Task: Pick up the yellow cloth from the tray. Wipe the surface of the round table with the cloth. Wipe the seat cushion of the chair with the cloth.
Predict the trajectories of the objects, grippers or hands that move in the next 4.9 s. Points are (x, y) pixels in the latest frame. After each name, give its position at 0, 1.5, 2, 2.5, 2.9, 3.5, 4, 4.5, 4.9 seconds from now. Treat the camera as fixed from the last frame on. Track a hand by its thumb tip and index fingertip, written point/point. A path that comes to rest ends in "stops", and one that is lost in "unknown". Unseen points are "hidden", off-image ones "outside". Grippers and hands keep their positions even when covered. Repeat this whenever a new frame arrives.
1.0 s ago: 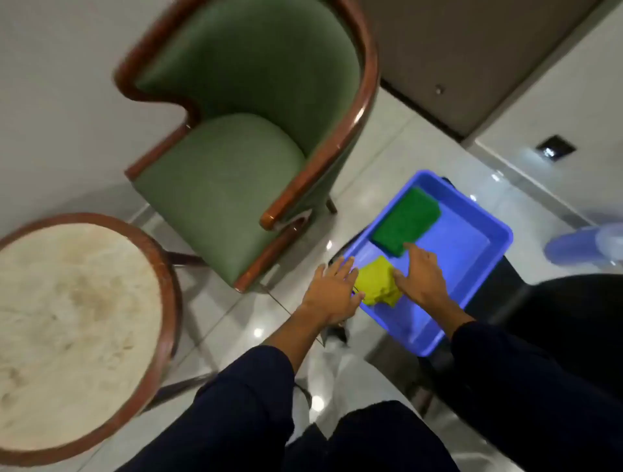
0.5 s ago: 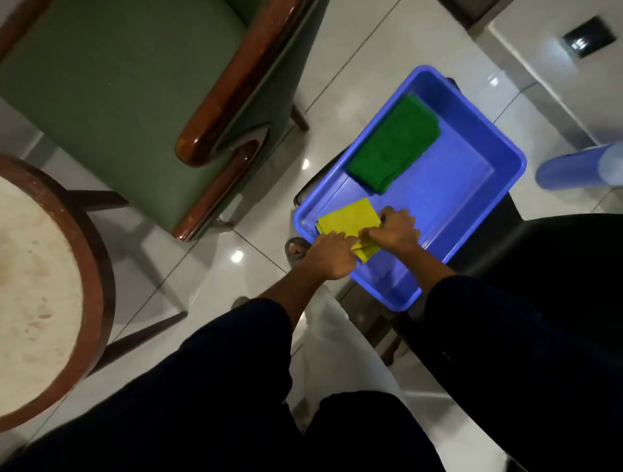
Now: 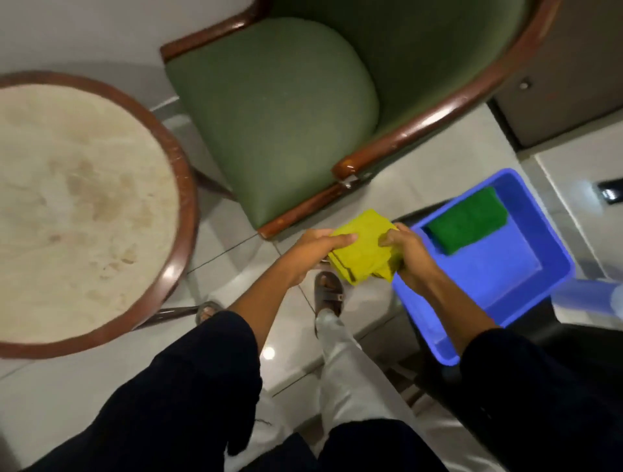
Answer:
yellow cloth: (365, 247) (81, 127) (152, 178) (197, 156) (246, 130) (227, 154) (179, 67) (232, 97) (291, 130)
left hand: (357, 239)/(357, 240) (84, 213)/(63, 198) (82, 212)/(64, 199) (135, 161)/(129, 149) (179, 151)/(153, 128) (171, 146)/(149, 127) (170, 147)/(150, 128) (170, 150)/(149, 130) (194, 139)/(180, 113)
right hand: (379, 243)/(377, 234) (72, 145)/(71, 120) (137, 198)/(141, 168) (191, 157)/(213, 144) (233, 165)/(231, 135) (233, 179)/(219, 172) (178, 95)/(170, 84) (231, 122)/(223, 101) (272, 140)/(289, 124)

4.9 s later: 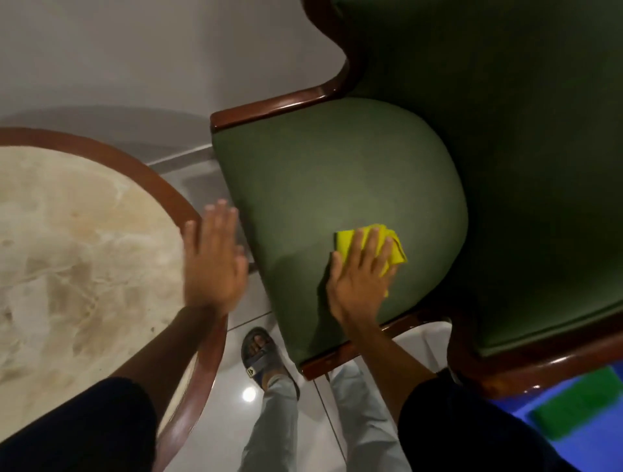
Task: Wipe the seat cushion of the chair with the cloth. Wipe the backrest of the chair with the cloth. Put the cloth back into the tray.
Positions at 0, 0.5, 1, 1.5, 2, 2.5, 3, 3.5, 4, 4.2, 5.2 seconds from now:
yellow cloth: (370, 251) (454, 233) (444, 193) (368, 246) (515, 194) (621, 220) (499, 198) outside outside outside outside
left hand: (239, 246)/(227, 210) (304, 225)/(292, 193) (307, 225)/(294, 191) (350, 217)/(367, 226) (540, 188)/(523, 187) outside/(607, 196) (517, 168)/(481, 177) outside outside outside outside
right hand: (339, 255)/(363, 235) (428, 223)/(453, 224) (417, 191)/(439, 178) (370, 231)/(364, 220) outside outside outside outside outside outside outside

